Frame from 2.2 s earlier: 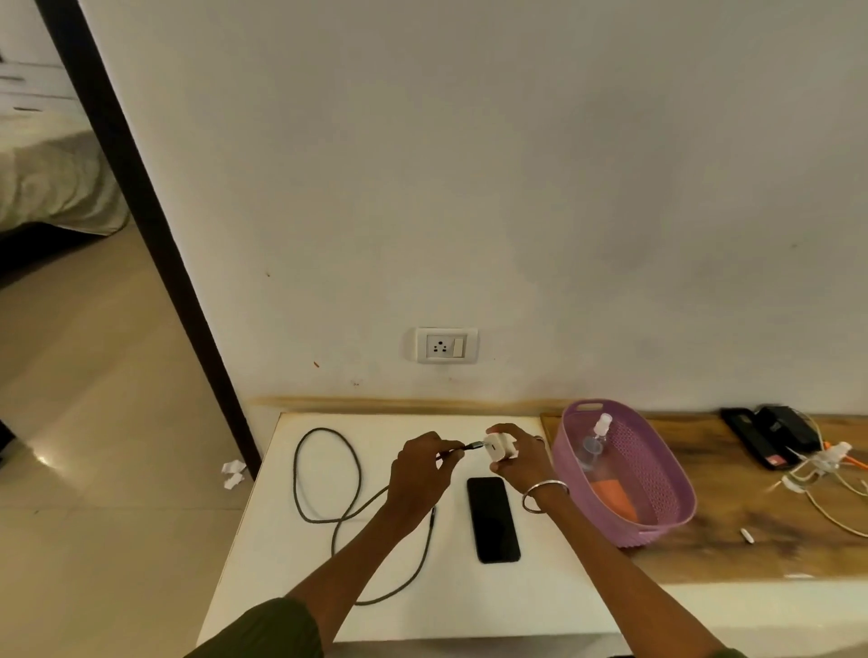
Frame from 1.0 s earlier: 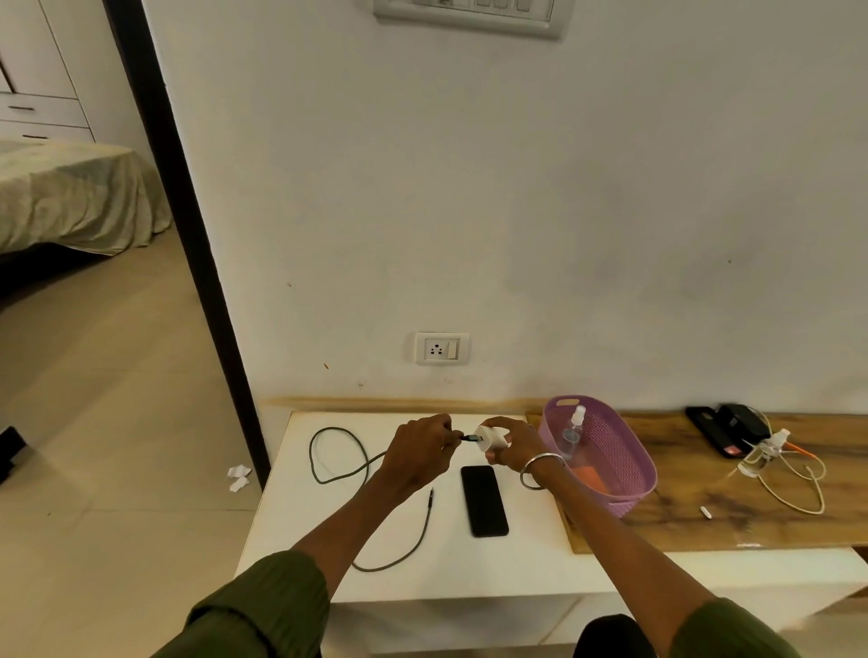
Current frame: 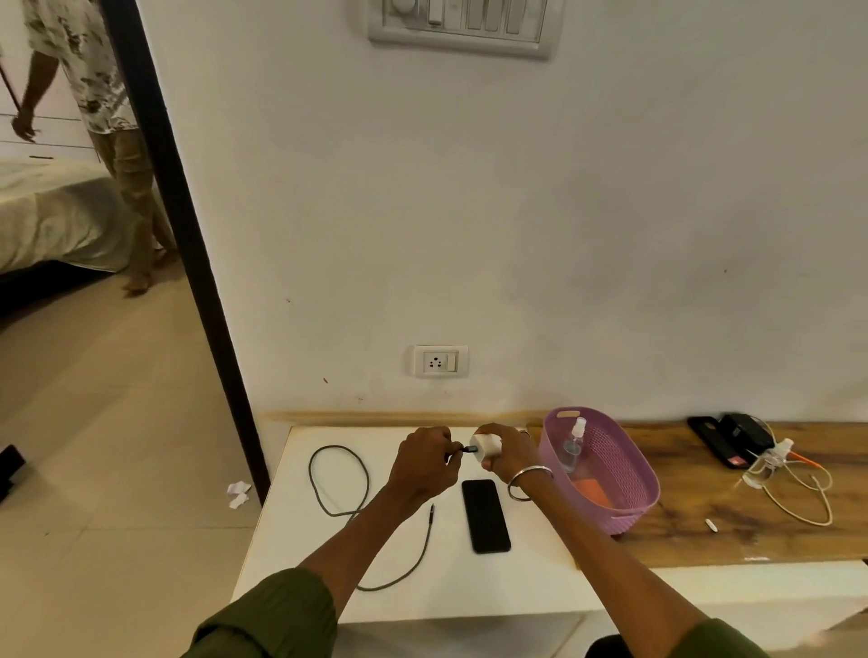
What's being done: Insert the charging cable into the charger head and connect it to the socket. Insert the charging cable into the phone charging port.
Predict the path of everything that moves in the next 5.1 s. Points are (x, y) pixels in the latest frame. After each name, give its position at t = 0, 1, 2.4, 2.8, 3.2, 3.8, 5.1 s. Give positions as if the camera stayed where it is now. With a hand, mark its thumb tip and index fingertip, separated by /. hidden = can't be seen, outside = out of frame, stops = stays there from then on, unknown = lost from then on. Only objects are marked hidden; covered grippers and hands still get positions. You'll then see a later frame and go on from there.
white charger head: (486, 448) (437, 380) (438, 366) stops
black charging cable: (347, 513) (362, 449) (362, 448) (365, 500) (365, 500) (361, 501) (383, 536)
black smartphone: (486, 516) (486, 516) (486, 516) (486, 516) (484, 513) (486, 523) (501, 467)
left hand: (459, 450)/(456, 456) (441, 389)/(441, 396) (439, 373)/(442, 379) (439, 422)/(435, 424) (442, 530)/(438, 529) (433, 516)/(441, 509) (451, 510)/(463, 507)
right hand: (483, 462)/(478, 435) (494, 472)/(479, 443) (504, 481)/(496, 462) (480, 497)/(500, 480) (469, 526)/(512, 496) (463, 537)/(508, 511) (491, 460)/(490, 463)

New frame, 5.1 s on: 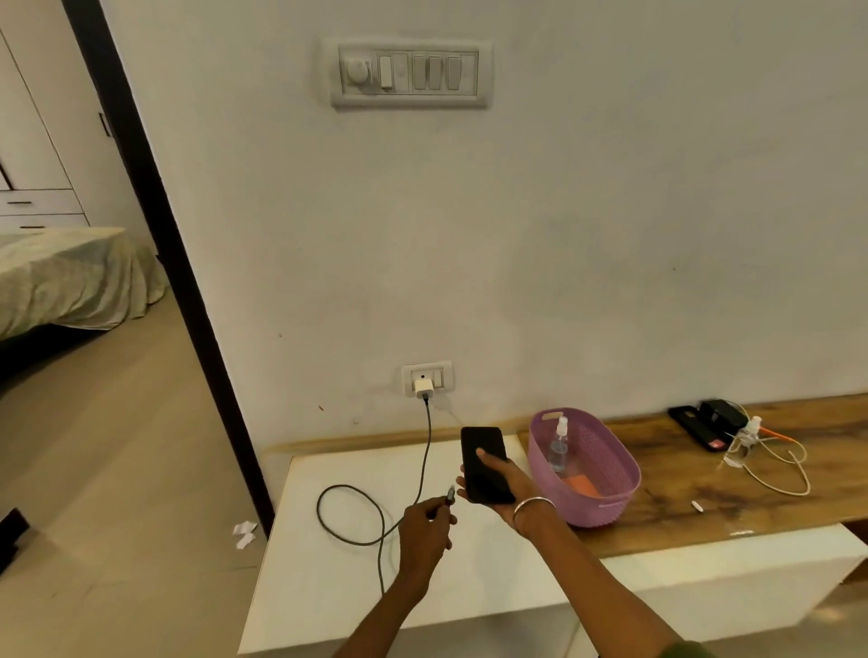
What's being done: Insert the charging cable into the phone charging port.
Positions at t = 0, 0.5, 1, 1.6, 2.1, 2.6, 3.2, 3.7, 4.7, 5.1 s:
black charging cable: (381, 539) (395, 545) (408, 547) (409, 546) (407, 545) (405, 546) (409, 542) (412, 519) (419, 524) (419, 524)
black smartphone: (486, 465) (489, 459) (497, 459) (495, 460) (494, 452) (483, 458) (491, 455) (500, 455) (484, 498) (484, 507)
left hand: (443, 509)/(455, 506) (478, 504)/(479, 509) (486, 499)/(484, 495) (485, 498)/(484, 500) (475, 497)/(478, 496) (469, 506)/(457, 496) (486, 500)/(472, 492) (422, 551)/(440, 547) (390, 556)/(387, 538) (391, 572)/(386, 544)
right hand: (475, 459)/(476, 463) (509, 452)/(476, 454) (514, 452)/(486, 453) (511, 451)/(485, 454) (514, 444)/(481, 446) (505, 455)/(472, 459) (494, 436)/(484, 447) (478, 451)/(507, 444) (464, 507)/(492, 478) (464, 514)/(492, 490)

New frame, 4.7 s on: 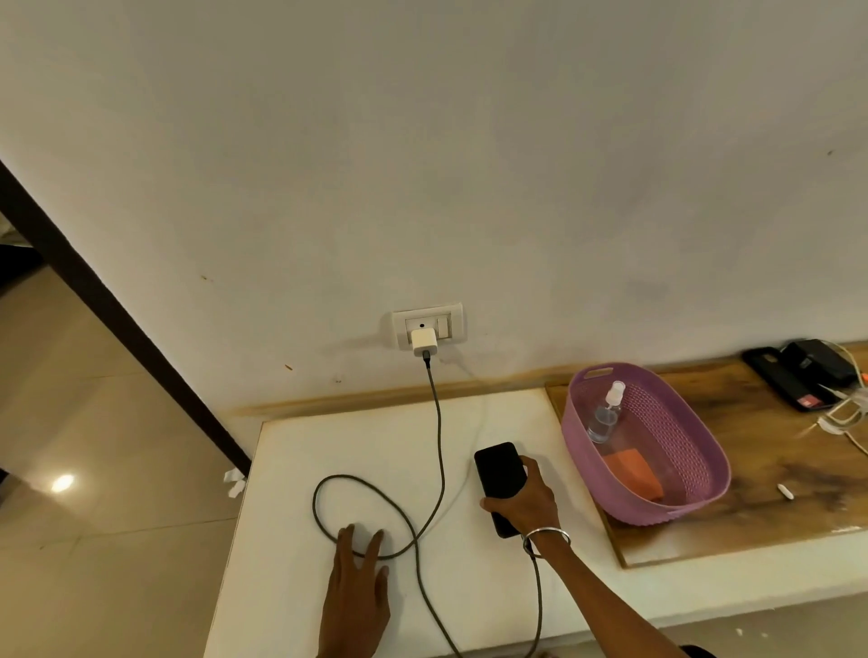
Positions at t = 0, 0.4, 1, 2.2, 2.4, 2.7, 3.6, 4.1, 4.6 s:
black smartphone: (505, 487) (504, 495) (499, 501) stops
left hand: (384, 566)/(379, 538) (386, 579)/(380, 541) (387, 577)/(380, 538) (394, 513)/(387, 470) (394, 516)/(389, 475) (399, 517)/(398, 488) (415, 553)/(408, 509) (427, 563)/(413, 519) (417, 589)/(419, 560)
right hand: (479, 503)/(515, 459) (479, 509)/(514, 471) (482, 511)/(518, 497) (461, 384)/(441, 339) (466, 382)/(442, 336) (492, 409)/(466, 364) (549, 551)/(546, 494) (551, 548)/(556, 502) (542, 588)/(541, 549)

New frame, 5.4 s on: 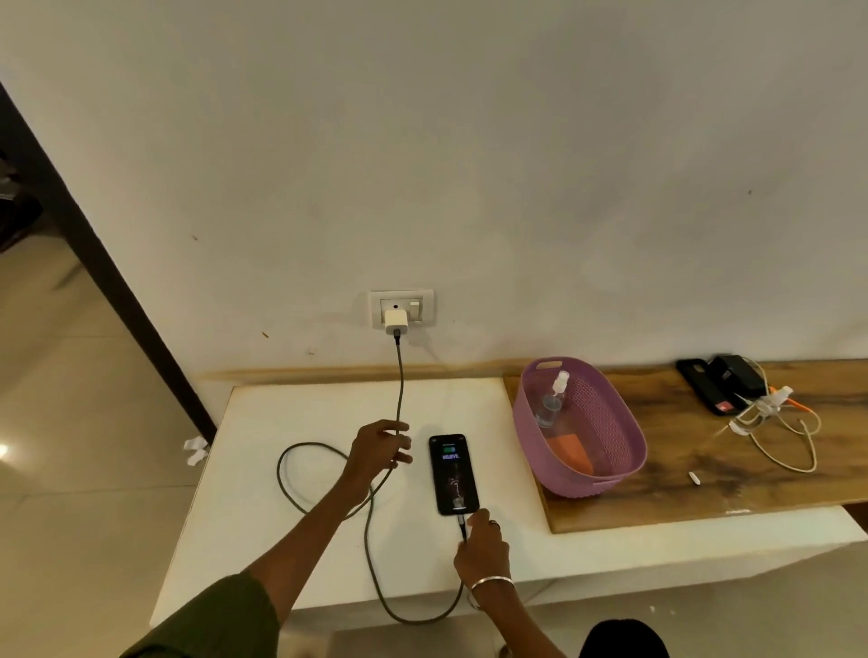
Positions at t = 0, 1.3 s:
left hand: (401, 449)/(407, 438) (363, 490)/(364, 475)
right hand: (465, 542)/(473, 518) (457, 498)/(459, 478)

